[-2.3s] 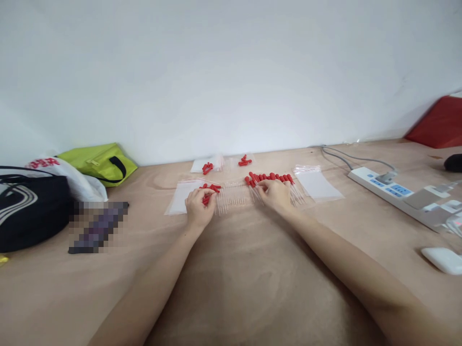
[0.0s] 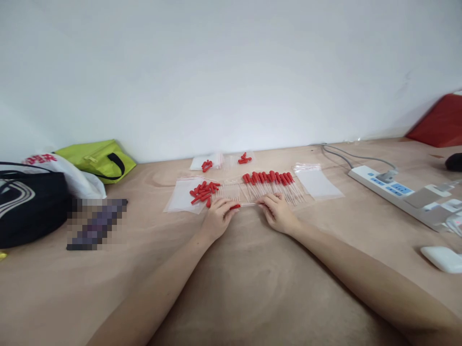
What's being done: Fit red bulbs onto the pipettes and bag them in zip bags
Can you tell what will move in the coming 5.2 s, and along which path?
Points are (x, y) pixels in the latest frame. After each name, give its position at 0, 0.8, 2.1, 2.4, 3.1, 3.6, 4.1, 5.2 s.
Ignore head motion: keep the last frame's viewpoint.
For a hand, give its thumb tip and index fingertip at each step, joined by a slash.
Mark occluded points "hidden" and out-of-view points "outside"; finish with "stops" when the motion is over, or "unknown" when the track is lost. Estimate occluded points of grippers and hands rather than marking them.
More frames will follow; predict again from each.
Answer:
red rubber bulb: (235, 207) (239, 216) (236, 219) (236, 218) (263, 174) hidden hidden hidden
clear glass pipette: (251, 205) (251, 212) (249, 218) (250, 217) (270, 187) hidden hidden hidden
red rubber bulb: hidden hidden hidden hidden hidden (203, 198) (213, 195) (244, 213)
clear glass pipette: hidden hidden hidden hidden hidden (241, 195) (251, 189) (255, 212)
left hand: (237, 209)/(239, 206) (242, 216)/(245, 217) (244, 219)/(241, 220) (243, 218)/(241, 219) (208, 198)/(205, 197) (215, 205)/(205, 201) (214, 199)/(216, 197) (244, 213)/(248, 212)
right hand: (263, 207)/(256, 206) (258, 211)/(254, 212) (254, 216)/(253, 221) (251, 216)/(252, 220) (267, 180)/(270, 183) (244, 192)/(247, 194) (253, 193)/(252, 192) (260, 213)/(252, 212)

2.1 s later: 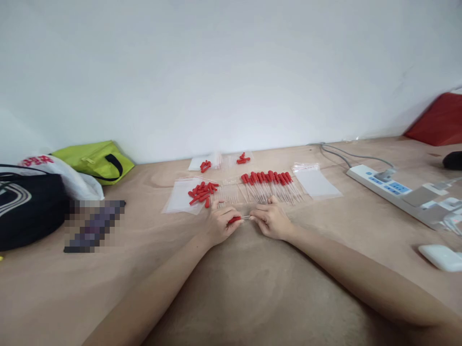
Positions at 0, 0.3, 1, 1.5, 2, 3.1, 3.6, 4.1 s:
red rubber bulb: (235, 219) (235, 218) (262, 175) hidden hidden hidden hidden hidden
clear glass pipette: (248, 218) (248, 217) (269, 187) hidden hidden hidden hidden hidden
red rubber bulb: hidden hidden hidden (202, 199) (211, 196) (243, 214) (238, 209) (242, 218)
clear glass pipette: hidden hidden hidden (240, 195) (250, 190) (254, 213) (250, 208) (251, 214)
left hand: (243, 220)/(240, 220) (242, 219)/(240, 219) (207, 199)/(204, 198) (214, 206)/(204, 202) (213, 200)/(215, 198) (243, 214)/(247, 213) (240, 211)/(243, 209) (243, 218)/(244, 221)
right hand: (253, 217)/(252, 221) (250, 217)/(251, 220) (266, 180)/(268, 183) (243, 192)/(246, 194) (252, 193)/(251, 193) (259, 214)/(251, 213) (259, 210)/(253, 209) (258, 212)/(251, 213)

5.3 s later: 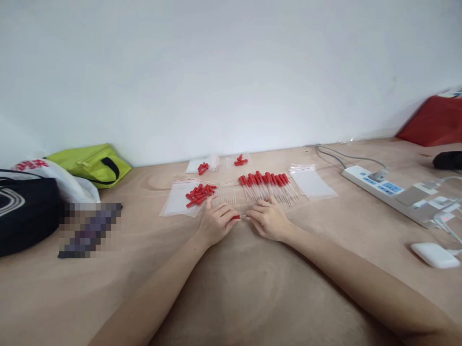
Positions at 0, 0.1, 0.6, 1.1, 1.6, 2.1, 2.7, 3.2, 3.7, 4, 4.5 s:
red rubber bulb: (235, 217) (236, 212) (269, 177) hidden hidden hidden hidden hidden hidden hidden hidden
clear glass pipette: (247, 217) (248, 213) (276, 189) hidden hidden hidden hidden hidden hidden hidden hidden
red rubber bulb: hidden hidden hidden hidden hidden (201, 188) (229, 216) (231, 217) (234, 222) stops
clear glass pipette: hidden hidden hidden hidden hidden (237, 195) (247, 207) (243, 218) (245, 220) (245, 222) (245, 224)
left hand: (239, 217)/(239, 218) (235, 213)/(235, 209) (204, 198)/(201, 197) (203, 199)/(201, 198) (200, 203)/(196, 201) (208, 185)/(206, 186) (234, 217)/(233, 215) (234, 218)/(235, 219) (237, 223)/(236, 225) stops
right hand: (249, 218)/(248, 219) (252, 214)/(251, 215) (268, 181)/(270, 181) (246, 191)/(248, 194) (237, 193)/(238, 193) (243, 194)/(242, 194) (257, 212)/(253, 212) (251, 218)/(246, 218) (252, 219)/(250, 222) (252, 222)/(251, 226) (248, 223)/(247, 226)

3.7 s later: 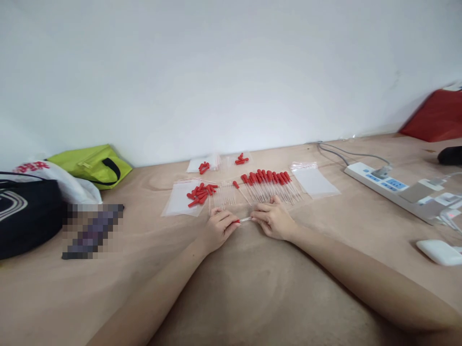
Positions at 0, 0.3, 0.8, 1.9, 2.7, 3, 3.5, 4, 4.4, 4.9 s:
red rubber bulb: (236, 221) (235, 224) (235, 224) (237, 181) hidden hidden hidden hidden hidden hidden
clear glass pipette: (247, 219) (247, 222) (247, 223) (242, 193) hidden hidden hidden hidden hidden hidden
red rubber bulb: hidden hidden hidden hidden (197, 200) (199, 198) (234, 217) (235, 213) (236, 217) (236, 220)
clear glass pipette: hidden hidden hidden hidden (242, 191) (255, 197) (254, 204) (249, 212) (249, 217) (248, 219)
left hand: (239, 223)/(238, 224) (239, 224)/(238, 226) (239, 224)/(239, 226) (200, 200)/(196, 204) (202, 199)/(201, 199) (208, 198)/(209, 198) (237, 220)/(235, 216) (236, 214)/(239, 213) (238, 216)/(241, 219) (240, 221)/(241, 222)
right hand: (254, 218)/(252, 221) (254, 221)/(253, 225) (250, 222)/(249, 225) (238, 189)/(239, 190) (244, 190)/(246, 189) (266, 201)/(259, 199) (264, 207)/(258, 207) (258, 214)/(250, 213) (256, 215)/(249, 216) (256, 219)/(252, 221)

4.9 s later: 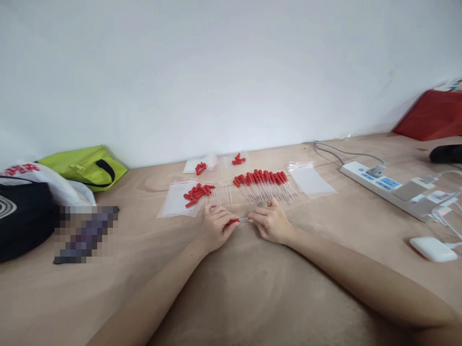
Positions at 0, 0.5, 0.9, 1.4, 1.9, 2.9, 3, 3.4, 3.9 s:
red rubber bulb: (233, 221) (235, 223) (239, 195) (239, 179) hidden hidden hidden hidden hidden
clear glass pipette: (245, 220) (247, 223) (250, 202) (245, 191) hidden hidden hidden hidden hidden
red rubber bulb: hidden hidden hidden (192, 202) (190, 203) (230, 215) (228, 212) (234, 212) (236, 220)
clear glass pipette: hidden hidden hidden hidden (229, 196) (247, 208) (246, 209) (246, 212) (247, 218)
left hand: (237, 222)/(238, 223) (239, 223)/(239, 224) (221, 208)/(219, 200) (198, 202)/(197, 199) (194, 202)/(193, 201) (233, 216)/(226, 216) (231, 213)/(230, 209) (232, 212)/(237, 215) (237, 219)/(239, 223)
right hand: (253, 220)/(249, 221) (249, 221)/(248, 225) (251, 203)/(252, 208) (243, 185)/(246, 185) (232, 192)/(234, 191) (256, 211)/(252, 210) (255, 213)/(252, 211) (254, 215)/(249, 214) (255, 216)/(249, 217)

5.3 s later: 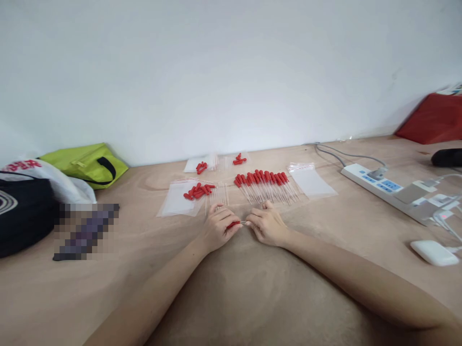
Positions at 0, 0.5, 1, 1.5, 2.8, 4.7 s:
red rubber bulb: (233, 224) (232, 215) (229, 212) (239, 182) hidden hidden
clear glass pipette: (246, 223) (246, 216) (242, 214) (247, 194) hidden hidden
clear glass pipette: hidden hidden hidden hidden (231, 195) (257, 196)
left hand: (240, 224)/(239, 226) (234, 216)/(236, 212) (232, 214)/(231, 214) (213, 202)/(207, 191) (218, 203)/(218, 201) (200, 187)/(199, 190)
right hand: (247, 222)/(249, 226) (247, 215)/(244, 216) (242, 215)/(247, 217) (246, 189)/(249, 195) (235, 194)/(237, 194) (262, 200)/(265, 202)

